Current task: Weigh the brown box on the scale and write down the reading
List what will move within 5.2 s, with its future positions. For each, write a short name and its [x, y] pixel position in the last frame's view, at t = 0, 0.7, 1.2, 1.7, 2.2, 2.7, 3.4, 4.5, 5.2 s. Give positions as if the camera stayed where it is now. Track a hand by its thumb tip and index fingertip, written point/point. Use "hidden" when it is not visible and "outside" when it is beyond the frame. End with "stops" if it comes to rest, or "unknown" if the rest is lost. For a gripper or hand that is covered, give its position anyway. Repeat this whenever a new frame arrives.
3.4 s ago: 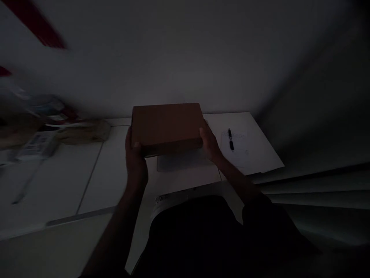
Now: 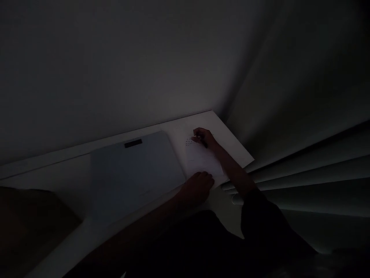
brown cardboard box: [29, 228] [29, 228] [29, 228] [29, 228] [29, 228] [29, 228] [29, 228] [1, 242] outside
black pen: [202, 141] [205, 137] [204, 136] [204, 136] [200, 148] [196, 150] stops
left hand: [207, 187]/[212, 183] [206, 187]/[211, 183] [206, 187]/[211, 183] [206, 187]/[212, 183] [206, 188]/[212, 183] [209, 188]/[212, 182] [94, 250]/[103, 232] outside outside
right hand: [191, 136]/[194, 134] [192, 137]/[196, 142] [193, 137]/[197, 142] [193, 137]/[197, 142] [195, 139]/[192, 137] [196, 143]/[190, 140] [198, 141]/[194, 141] outside/[7, 213] outside/[6, 210]

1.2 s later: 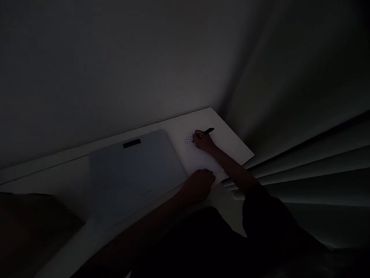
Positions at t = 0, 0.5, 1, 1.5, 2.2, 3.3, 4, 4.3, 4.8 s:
brown cardboard box: [30, 230] [30, 230] [30, 230] [30, 230] [30, 230] [6, 246] outside outside [20, 198]
black pen: [204, 134] [204, 134] [201, 146] [196, 148] stops
left hand: [208, 185]/[213, 180] [208, 184]/[213, 180] [208, 185]/[213, 180] [211, 186]/[214, 179] [99, 250]/[108, 232] outside outside outside outside
right hand: [193, 135]/[197, 140] [193, 135]/[197, 140] [195, 137]/[192, 135] [196, 141]/[190, 138] [198, 138]/[194, 139] outside/[9, 218] outside/[8, 214] outside/[4, 213] [42, 187]/[56, 157]

